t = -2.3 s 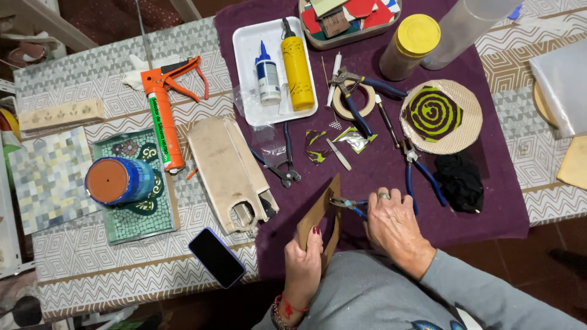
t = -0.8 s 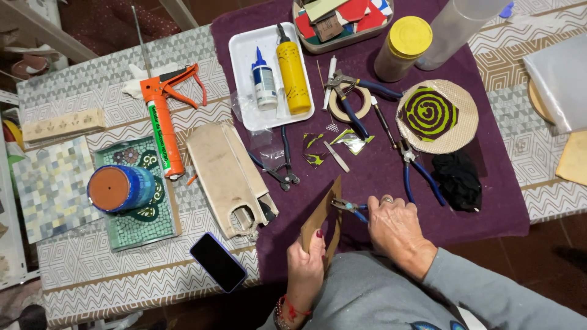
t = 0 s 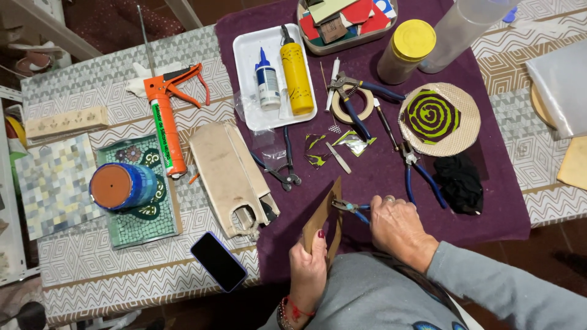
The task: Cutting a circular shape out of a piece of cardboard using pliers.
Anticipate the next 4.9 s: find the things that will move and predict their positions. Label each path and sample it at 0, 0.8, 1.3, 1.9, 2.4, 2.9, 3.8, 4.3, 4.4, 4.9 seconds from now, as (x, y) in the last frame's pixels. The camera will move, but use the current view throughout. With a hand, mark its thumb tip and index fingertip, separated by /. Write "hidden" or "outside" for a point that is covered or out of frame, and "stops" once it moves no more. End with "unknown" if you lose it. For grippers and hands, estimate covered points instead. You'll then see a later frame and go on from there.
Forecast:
brown cardboard piece with circular cutout: (323, 220) (323, 219) (321, 220) (320, 220) (321, 220) (335, 223) (323, 221) stops
blue-handled pliers: (352, 208) (350, 203) (348, 203) (348, 201) (348, 202) (364, 201) (350, 207) stops
right hand: (382, 212)/(385, 212) (379, 199)/(382, 197) (379, 198)/(379, 196) (379, 195)/(378, 193) (378, 195)/(375, 190) (389, 189)/(385, 181) (381, 207)/(381, 204) (383, 213)/(381, 206) (382, 212)/(381, 205) (378, 219)/(379, 212)

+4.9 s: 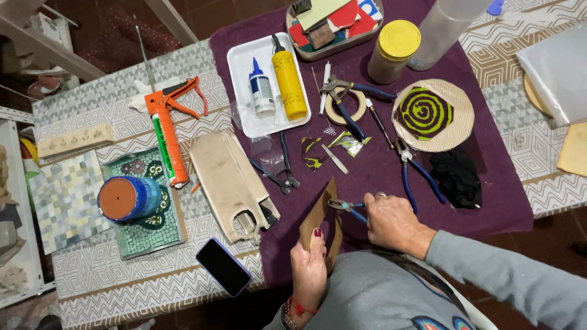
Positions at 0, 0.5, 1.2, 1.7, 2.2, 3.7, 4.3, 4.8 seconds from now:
left hand: (318, 232)/(328, 245) (322, 234)/(333, 242) (320, 232)/(328, 244) (324, 240)/(329, 238) (327, 240)/(333, 240) (326, 235)/(333, 250) (323, 232)/(330, 248) (322, 232)/(331, 245)
right hand: (376, 217)/(377, 210) (379, 225)/(381, 215) (372, 225)/(376, 203) (379, 209)/(376, 198) (374, 218)/(384, 213) (382, 219)/(383, 211) (387, 215)/(385, 208) (385, 211)/(382, 201)

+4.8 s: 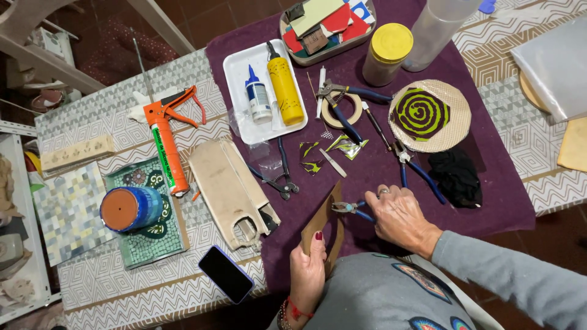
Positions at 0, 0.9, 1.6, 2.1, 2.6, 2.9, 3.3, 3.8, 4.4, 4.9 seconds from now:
left hand: (319, 235)/(329, 248) (320, 234)/(329, 249) (319, 235)/(328, 250) (317, 234)/(327, 249) (315, 234)/(325, 250) (312, 232)/(322, 246) (308, 229)/(319, 242) (316, 233)/(325, 246) (323, 238)/(330, 254) (323, 236)/(329, 257)
right hand: (384, 212)/(380, 201) (384, 219)/(378, 202) (380, 222)/(381, 211) (382, 216)/(380, 206) (380, 208)/(377, 202) (373, 201)/(367, 192) (374, 207)/(365, 190) (379, 218)/(374, 197) (384, 221)/(383, 212) (387, 216)/(385, 206)

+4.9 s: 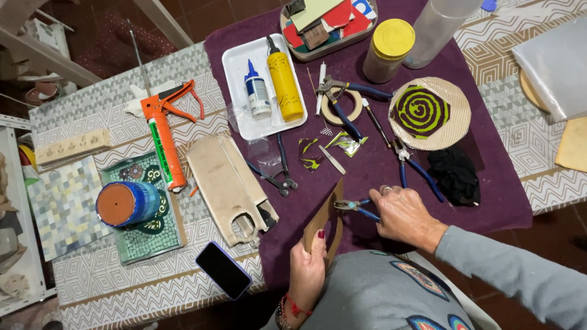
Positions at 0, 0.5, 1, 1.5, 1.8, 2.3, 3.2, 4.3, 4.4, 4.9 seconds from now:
right hand: (386, 213)/(384, 203) (384, 204)/(382, 198) (385, 208)/(379, 196) (385, 220)/(377, 202) (383, 223)/(380, 211) (388, 206)/(382, 199) (385, 225)/(383, 219) (384, 225)/(385, 211) (382, 226)/(383, 209) (385, 222)/(385, 211)

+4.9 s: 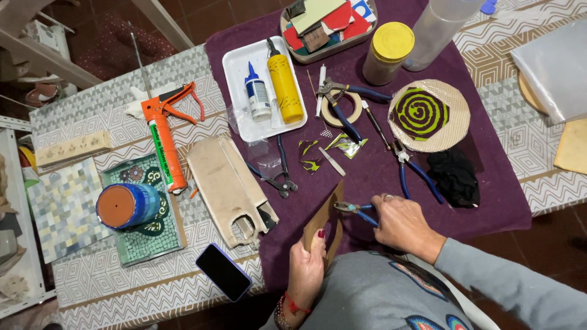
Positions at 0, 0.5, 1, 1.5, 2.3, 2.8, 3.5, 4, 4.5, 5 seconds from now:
right hand: (383, 223)/(383, 212) (384, 211)/(379, 200) (381, 236)/(380, 240) (383, 236)/(373, 238) (379, 235)/(379, 240) (384, 231)/(383, 235) (391, 215)/(388, 209) (387, 214)/(380, 188) (387, 229)/(381, 208) (385, 231)/(376, 222)

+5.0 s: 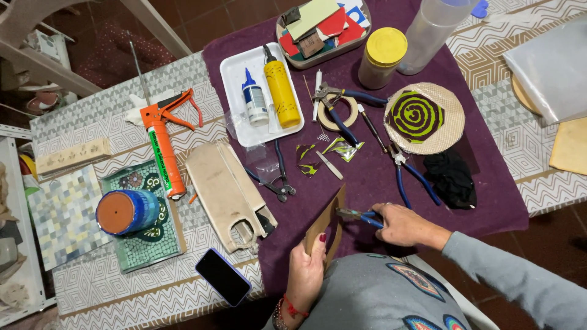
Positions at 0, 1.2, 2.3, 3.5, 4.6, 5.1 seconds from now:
right hand: (384, 233)/(375, 225) (381, 233)/(377, 231) (388, 219)/(377, 192) (382, 235)/(382, 238) (379, 236)/(373, 234) (379, 234)/(378, 239)

